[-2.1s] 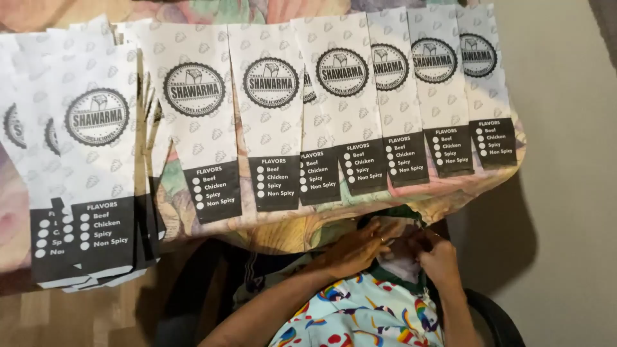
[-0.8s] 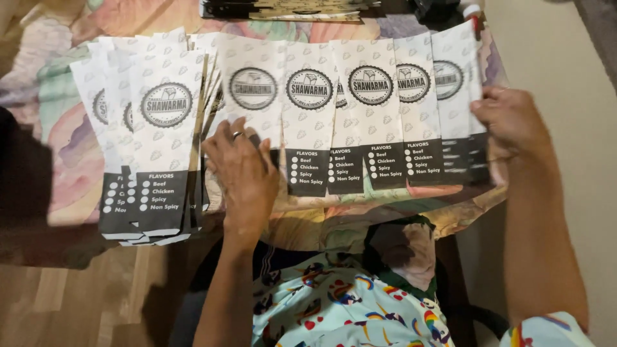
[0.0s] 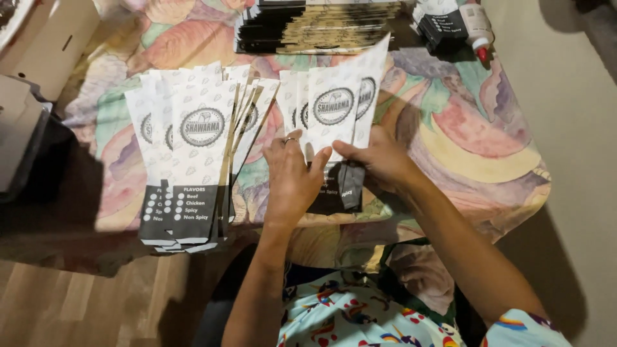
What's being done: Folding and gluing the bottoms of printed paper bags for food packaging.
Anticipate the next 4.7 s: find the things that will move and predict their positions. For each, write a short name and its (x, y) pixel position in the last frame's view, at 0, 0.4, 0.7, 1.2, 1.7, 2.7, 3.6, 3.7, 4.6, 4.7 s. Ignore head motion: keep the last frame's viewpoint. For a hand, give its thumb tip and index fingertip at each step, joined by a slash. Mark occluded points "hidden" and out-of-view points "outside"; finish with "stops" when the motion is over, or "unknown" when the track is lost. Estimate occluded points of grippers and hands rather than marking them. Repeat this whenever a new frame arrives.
bunch of folded shawarma paper bags: (333, 133) (331, 111) (323, 123) (313, 124) (347, 146) (352, 143) (354, 158) (355, 158) (394, 180) (385, 195)
left hand: (329, 148)/(307, 141) (309, 140)/(290, 127) (302, 118)/(304, 123) (301, 128)/(297, 122) (290, 143)/(236, 116) (319, 141)/(292, 107) (319, 155)/(290, 112) (320, 155)/(293, 115) (266, 148)/(254, 133) (296, 155)/(293, 152)
right hand: (323, 139)/(331, 139) (329, 153)/(339, 114) (345, 121)/(347, 108) (368, 190)/(381, 101) (407, 160)/(424, 131) (485, 139)/(464, 120) (446, 187)/(467, 136) (435, 178)/(457, 132) (487, 189)/(501, 182) (474, 196)/(487, 186)

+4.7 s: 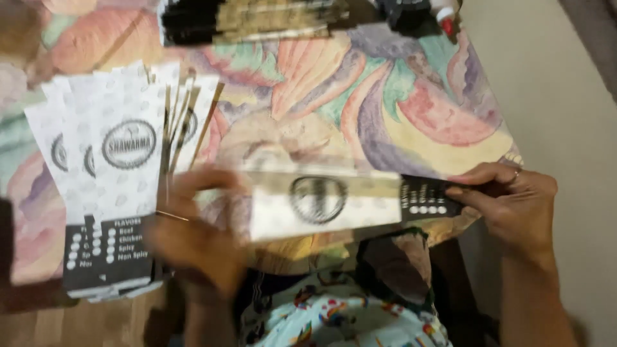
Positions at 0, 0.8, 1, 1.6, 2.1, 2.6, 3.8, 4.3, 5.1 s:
bunch of folded shawarma paper bags: (349, 200) (352, 242) (375, 237) (305, 189) (365, 103) hidden outside outside hidden
white and black shawarma paper bag: (128, 185) (128, 185) (128, 185) (128, 185) (128, 185) (128, 185) (261, 147) (310, 124) (355, 117)
white and black shawarma paper bag: hidden hidden hidden hidden hidden hidden hidden (266, 122) (279, 129)
left hand: (230, 179)/(228, 174) (359, 226)/(371, 218) (403, 229)/(401, 221) (253, 208)/(196, 171) (145, 173)/(89, 167) (131, 199)/(67, 212) (252, 160)/(249, 157) (277, 164)/(287, 177) (376, 201)/(370, 194)
right hand: (445, 191)/(457, 179) (431, 233)/(437, 203) (418, 231)/(400, 204) (437, 187)/(418, 174) (446, 111)/(448, 103) outside (302, 178)/(298, 149) (338, 160)/(341, 146) (385, 196)/(380, 187)

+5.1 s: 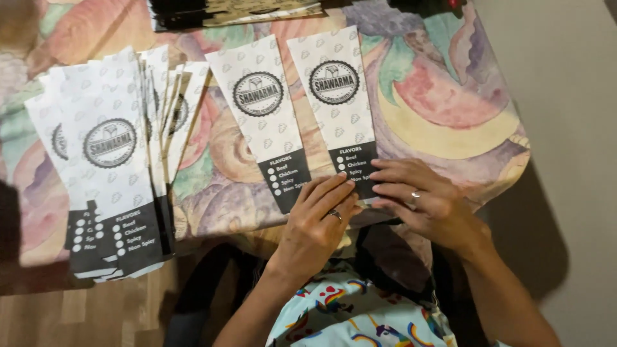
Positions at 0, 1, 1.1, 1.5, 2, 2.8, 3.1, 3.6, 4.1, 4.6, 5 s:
white and black shawarma paper bag: (339, 114) (343, 112) (343, 112) (341, 115) (341, 118) (332, 119) (320, 137) (321, 132) (328, 134) stops
white and black shawarma paper bag: (267, 123) (267, 123) (267, 123) (267, 123) (267, 123) (278, 125) (279, 135) (271, 137) (271, 139) (274, 136) (275, 135)
left hand: (365, 201)/(358, 194) (363, 195)/(357, 201) (361, 194)/(356, 200) (350, 195)/(352, 194) (296, 187)/(304, 184) (290, 181)/(254, 155) (289, 189)/(261, 191) (295, 226)/(295, 217) (299, 222)/(297, 218) (296, 211)/(293, 217) (292, 214)/(292, 215)
right hand: (373, 196)/(367, 187) (374, 193)/(380, 193) (375, 192)/(380, 194) (379, 192)/(381, 190) (376, 180)/(377, 165) (338, 174)/(364, 128) (311, 222)/(308, 215) (365, 223)/(351, 205) (305, 223)/(305, 221) (307, 211)/(312, 212) (311, 207)/(311, 204)

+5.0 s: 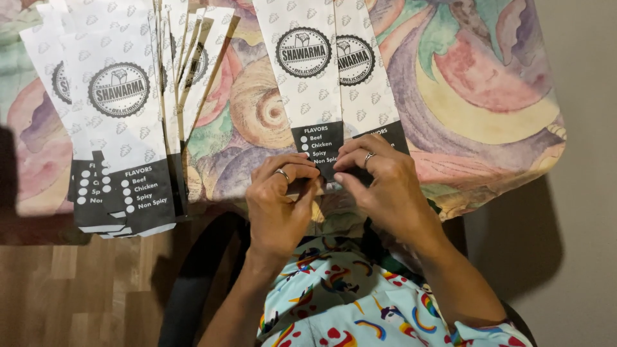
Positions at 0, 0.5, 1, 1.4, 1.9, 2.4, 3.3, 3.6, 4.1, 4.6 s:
white and black shawarma paper bag: (366, 93) (366, 93) (366, 92) (372, 91) (523, 77) (522, 71) (534, 68) (534, 68) (535, 70) (544, 70)
white and black shawarma paper bag: (310, 89) (311, 86) (312, 87) (318, 85) (322, 85) (323, 86) (393, 82) (450, 75) (496, 74) (490, 76)
left hand: (316, 178)/(317, 178) (320, 177)/(317, 174) (332, 185)/(324, 165) (323, 180)/(323, 181) (317, 189)/(330, 185) (317, 200)/(330, 180) (410, 179)/(416, 168) (447, 171)/(453, 161) (493, 164)/(498, 158) (476, 187)/(484, 171)
right hand: (338, 173)/(338, 169) (335, 172)/(334, 168) (372, 145)/(404, 102) (391, 121)/(398, 117) (536, 103)/(554, 104) (548, 93)/(572, 91) (419, 139)/(422, 126) (481, 127)/(481, 119) (539, 140)/(560, 129) (531, 137)/(544, 134)

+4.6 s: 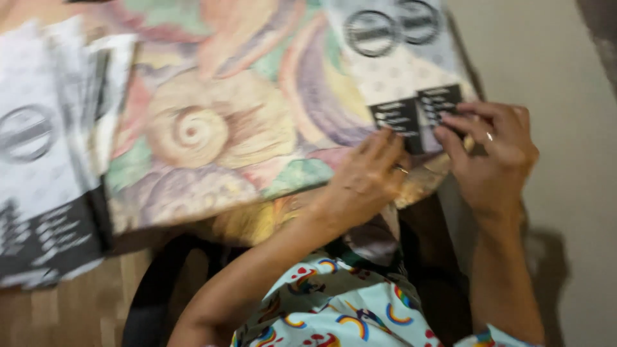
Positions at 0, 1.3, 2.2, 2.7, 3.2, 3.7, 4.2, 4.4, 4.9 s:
white and black shawarma paper bag: (39, 169) (220, 120) (238, 125) (237, 126) (191, 131) stops
white and black shawarma paper bag: hidden (248, 102) (279, 104) (280, 103) (285, 80) (282, 83) (254, 93) stops
white and black shawarma paper bag: hidden hidden (275, 123) (277, 122) (298, 99) (305, 93) (306, 84) stops
left hand: (401, 176)/(405, 160) (215, 158)/(184, 135) (226, 154)/(192, 132) (230, 152)/(196, 127) (188, 159)/(141, 134) (284, 180)/(294, 166) (246, 188)/(257, 178) (267, 199)/(270, 168) (335, 177)/(329, 172)
right hand: (438, 121)/(447, 117) (250, 170)/(254, 131) (286, 160)/(292, 127) (290, 156)/(291, 130) (332, 130)/(330, 123) (328, 133)/(330, 128) (348, 121)/(347, 115) (345, 124)/(350, 126) (339, 171)/(337, 166)

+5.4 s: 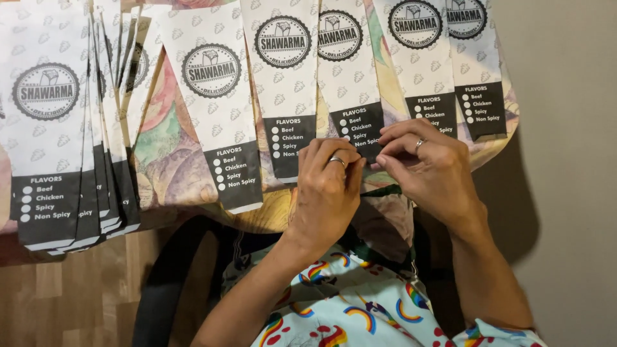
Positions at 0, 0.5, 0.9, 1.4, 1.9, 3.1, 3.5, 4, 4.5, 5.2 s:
white and black shawarma paper bag: (347, 71) (351, 74) (353, 75) (355, 74) (354, 73) (370, 68) (380, 67) (388, 64) stops
left hand: (359, 155)/(356, 164) (349, 162)/(358, 152) (352, 165)/(359, 153) (354, 166)/(362, 152) (356, 151)/(360, 129) (366, 148)/(363, 116) (374, 146)/(373, 118) (390, 141)/(384, 113) (403, 154)/(393, 124) (292, 188)/(291, 178)
right hand: (374, 155)/(381, 156) (392, 147)/(389, 127) (364, 147)/(386, 123) (373, 143)/(386, 116) (479, 106)/(508, 95) (400, 96)/(401, 80) (404, 92)/(418, 84) (440, 157)/(444, 148) (445, 149)/(450, 153) (343, 191)/(343, 178)

